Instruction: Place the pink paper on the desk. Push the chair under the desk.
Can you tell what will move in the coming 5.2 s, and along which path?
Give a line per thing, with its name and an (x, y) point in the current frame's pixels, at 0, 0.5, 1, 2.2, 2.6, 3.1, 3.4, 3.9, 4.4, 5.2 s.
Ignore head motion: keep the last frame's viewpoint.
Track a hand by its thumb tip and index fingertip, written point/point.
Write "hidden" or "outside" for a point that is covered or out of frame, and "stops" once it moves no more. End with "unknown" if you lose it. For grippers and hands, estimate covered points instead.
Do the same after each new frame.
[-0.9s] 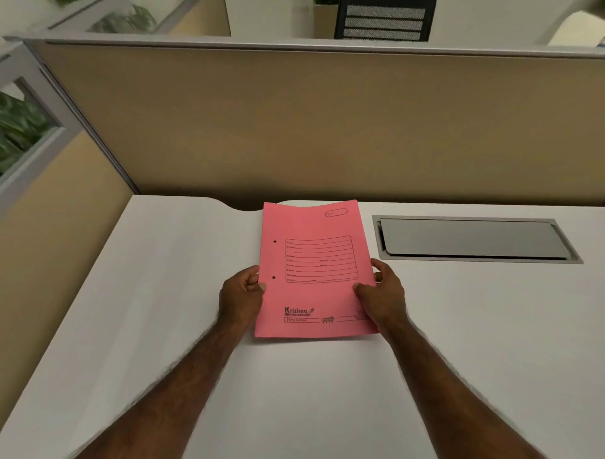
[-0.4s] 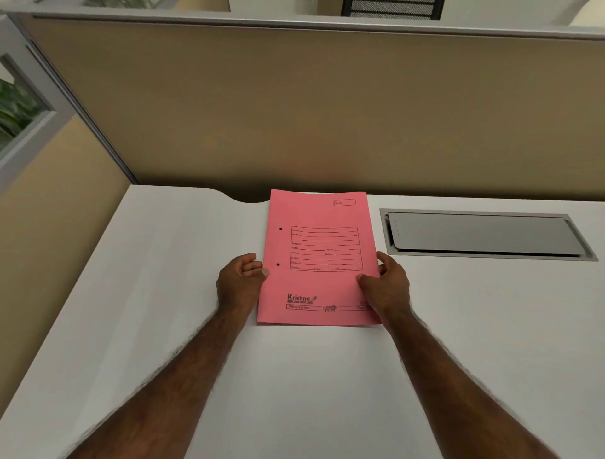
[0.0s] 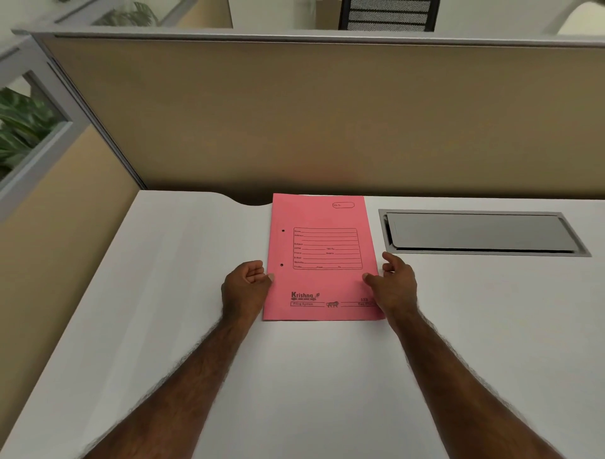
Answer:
left hand: (271, 276)/(257, 265) (272, 311)/(257, 296) (261, 437)/(240, 407) outside unknown
right hand: (364, 272)/(386, 253) (373, 312)/(399, 286) (401, 458)/(431, 406) unknown

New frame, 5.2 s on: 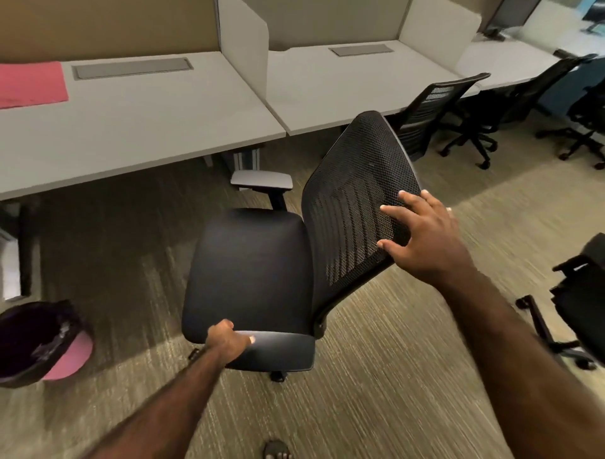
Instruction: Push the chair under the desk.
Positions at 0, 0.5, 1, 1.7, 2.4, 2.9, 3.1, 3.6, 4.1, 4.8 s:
black mesh office chair: (307, 256) (307, 257) (290, 257) (242, 257) (231, 250) (208, 256) (192, 259) (160, 267) (113, 255) (46, 221)
left hand: (254, 337)/(231, 327) (257, 345)/(232, 329) (218, 347)/(201, 322) (227, 262)/(217, 265) (306, 244)/(285, 219) (246, 249)/(235, 222) (202, 256)/(194, 229) (74, 258)/(66, 237) outside outside
right hand: (378, 242)/(383, 203) (375, 243)/(382, 204) (336, 245)/(349, 210) (246, 269)/(258, 226) (323, 184)/(320, 165) (292, 199)/(292, 171) (271, 217)/(270, 178) (213, 235)/(194, 188) (173, 204)/(161, 164) (122, 153)/(114, 140)

